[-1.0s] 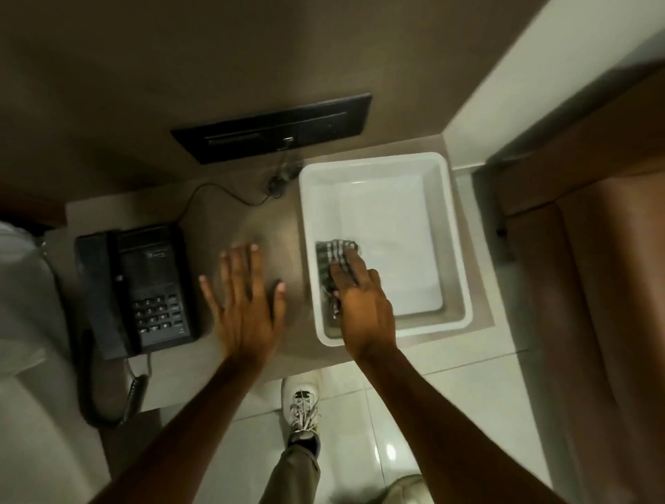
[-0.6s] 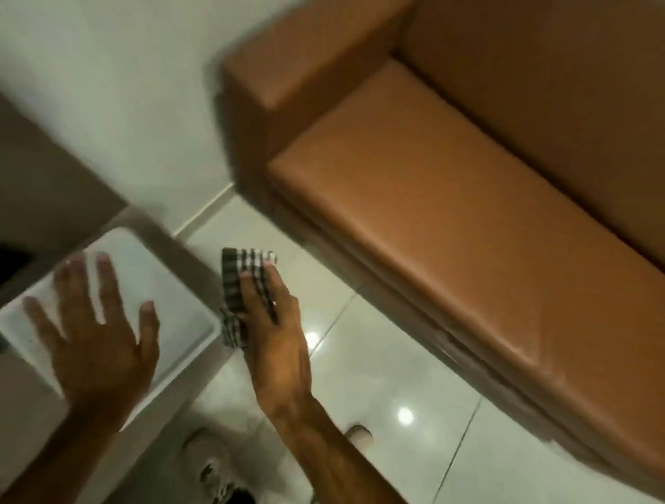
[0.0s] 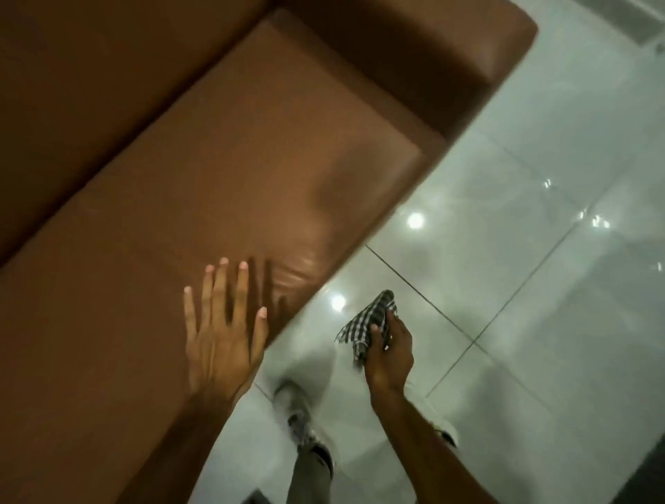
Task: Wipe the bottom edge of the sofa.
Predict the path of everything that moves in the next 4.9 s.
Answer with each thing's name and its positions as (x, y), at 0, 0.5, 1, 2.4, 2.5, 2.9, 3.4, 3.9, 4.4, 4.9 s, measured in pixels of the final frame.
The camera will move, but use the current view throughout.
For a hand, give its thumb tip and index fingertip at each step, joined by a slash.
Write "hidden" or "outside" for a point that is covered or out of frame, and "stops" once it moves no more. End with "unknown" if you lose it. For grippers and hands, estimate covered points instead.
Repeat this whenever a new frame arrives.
black and white checkered cloth: (369, 324) (269, 352) (281, 335) (321, 296) (340, 276) (340, 273) (360, 254) (385, 229) (383, 227) (376, 236)
left hand: (257, 308)/(236, 264) (295, 298)/(296, 260) (292, 301)/(294, 262) (330, 250)/(340, 214) (339, 247)/(347, 209) (355, 231)/(366, 196) (378, 217)/(388, 183) stops
right hand: (376, 328)/(387, 317) (274, 358)/(281, 351) (273, 341)/(289, 332) (307, 305)/(324, 293) (326, 285)/(342, 274) (335, 278)/(351, 268) (354, 257)/(368, 251) (377, 234)/(389, 230) (383, 230)/(392, 226) (376, 238)/(387, 233)

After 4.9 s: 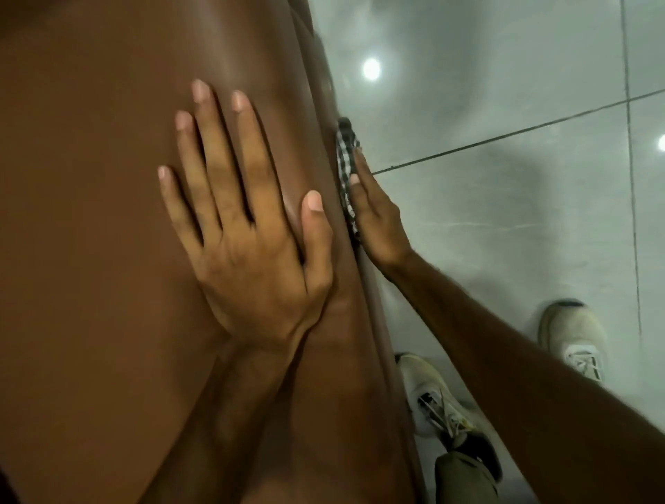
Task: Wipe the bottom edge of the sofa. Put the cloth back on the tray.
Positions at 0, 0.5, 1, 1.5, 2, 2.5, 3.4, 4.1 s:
black and white checkered cloth: (348, 175) (376, 298) (398, 372) (399, 379) (399, 381) outside outside outside
left hand: (299, 188)/(223, 111) (370, 417)/(326, 368) (363, 421)/(312, 369) (358, 439)/(320, 390) (353, 435)/(302, 389) (279, 501)/(189, 483) outside outside
right hand: (350, 178)/(354, 149) (379, 316)/(383, 279) (400, 386)/(401, 352) (401, 384)/(400, 352) (400, 399)/(399, 368) outside outside outside

